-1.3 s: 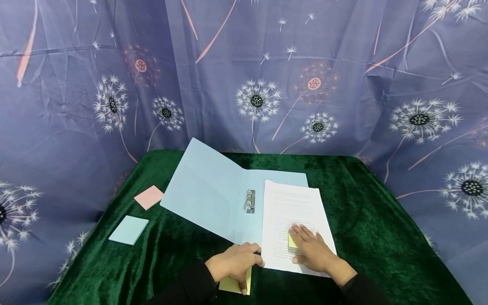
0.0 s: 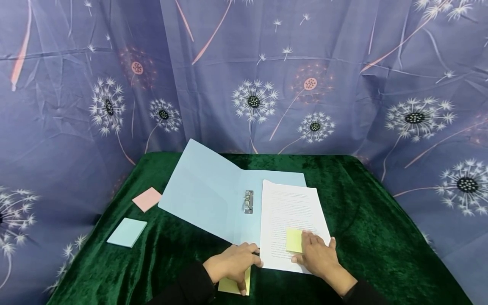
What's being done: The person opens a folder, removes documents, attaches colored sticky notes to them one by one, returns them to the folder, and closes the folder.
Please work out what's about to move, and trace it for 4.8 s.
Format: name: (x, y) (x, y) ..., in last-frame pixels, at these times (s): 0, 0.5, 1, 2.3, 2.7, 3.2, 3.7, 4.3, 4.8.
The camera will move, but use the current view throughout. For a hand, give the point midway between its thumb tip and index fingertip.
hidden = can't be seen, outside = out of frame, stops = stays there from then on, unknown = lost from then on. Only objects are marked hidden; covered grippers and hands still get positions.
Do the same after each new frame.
light blue sticky note pad: (127, 232) (127, 232) (127, 232) (132, 231) (133, 230) (138, 206) (163, 195) (221, 208) (256, 233)
left hand: (259, 282) (258, 277) (211, 262) (137, 225) (138, 221) (140, 197) (167, 189) (226, 205) (263, 230)
right hand: (302, 246) (301, 247) (301, 248) (301, 248) (301, 247) (301, 247) (299, 248) (280, 240) (269, 222)

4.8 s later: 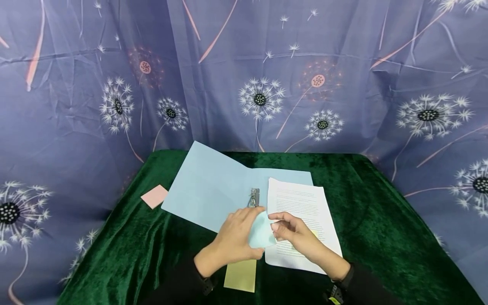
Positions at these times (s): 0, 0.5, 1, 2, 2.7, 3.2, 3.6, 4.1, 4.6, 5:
light blue sticky note pad: (261, 231) (269, 238) (271, 233) (269, 234) (269, 236) (263, 243) stops
left hand: (268, 229) (276, 236) (265, 232) (264, 230) (261, 219) (260, 230) (260, 232) stops
right hand: (274, 221) (277, 228) (282, 222) (275, 230) (284, 228) (284, 230) (285, 228) (288, 226) (290, 225) (292, 225)

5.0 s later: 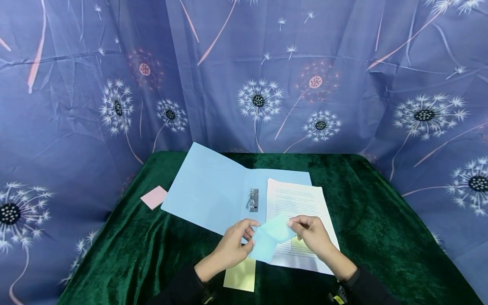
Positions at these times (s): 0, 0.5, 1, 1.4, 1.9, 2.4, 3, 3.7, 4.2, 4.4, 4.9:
light blue sticky note pad: (262, 245) (262, 244) (260, 244) (259, 245) (256, 247) (247, 248) (216, 261) (204, 259) (204, 260) (205, 260) (204, 256)
single light blue sticky note: (278, 228) (280, 227) (282, 225) (284, 224) (289, 222) (292, 217) (301, 203) (302, 209) (302, 212) stops
left hand: (260, 235) (258, 234) (255, 234) (254, 234) (249, 236) (241, 236) (214, 249) (202, 249) (203, 250) (204, 250) (239, 252)
right hand: (290, 224) (293, 223) (295, 222) (297, 223) (302, 221) (304, 220) (314, 211) (316, 212) (317, 223) (312, 226) (306, 226)

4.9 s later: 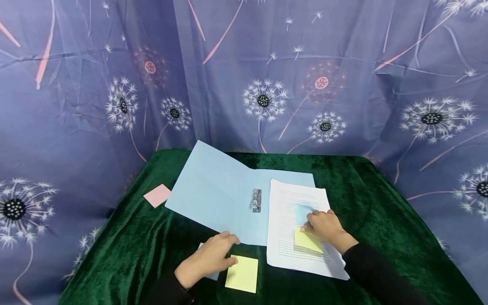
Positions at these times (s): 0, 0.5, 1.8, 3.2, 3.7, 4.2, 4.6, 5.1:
left hand: (242, 253) (270, 269) (270, 278) stops
right hand: (309, 228) (300, 221) (303, 218) (299, 220) (299, 218) (305, 218) (309, 217) (309, 218)

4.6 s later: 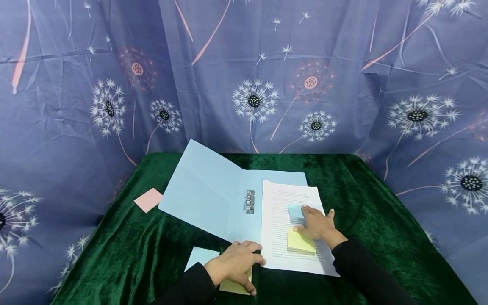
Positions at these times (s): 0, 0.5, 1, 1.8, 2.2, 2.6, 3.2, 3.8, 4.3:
white printed top page: (294, 225) (294, 225) (294, 225) (294, 225) (294, 225) (296, 225) (297, 222) (296, 218) (295, 214)
left hand: (264, 280) (264, 279) (265, 278) (266, 273) (269, 260) (268, 262) (265, 249) (262, 250) (259, 249)
right hand: (302, 216) (302, 217) (316, 226) (329, 241) (330, 241) (334, 242) (335, 232) (331, 244) (332, 244)

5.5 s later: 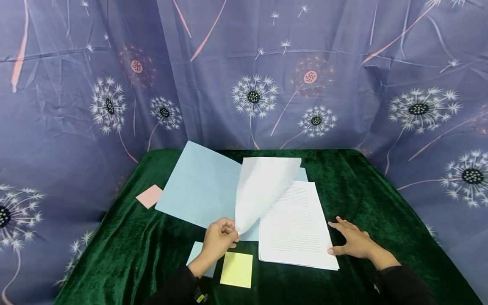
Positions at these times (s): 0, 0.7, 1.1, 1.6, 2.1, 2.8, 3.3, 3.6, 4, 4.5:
white printed top page: (262, 186) (239, 190) (235, 188) stops
left hand: (239, 230) (227, 226) (221, 224) (215, 220) (225, 233) (149, 192) (151, 196) (152, 198) (153, 203) (153, 203)

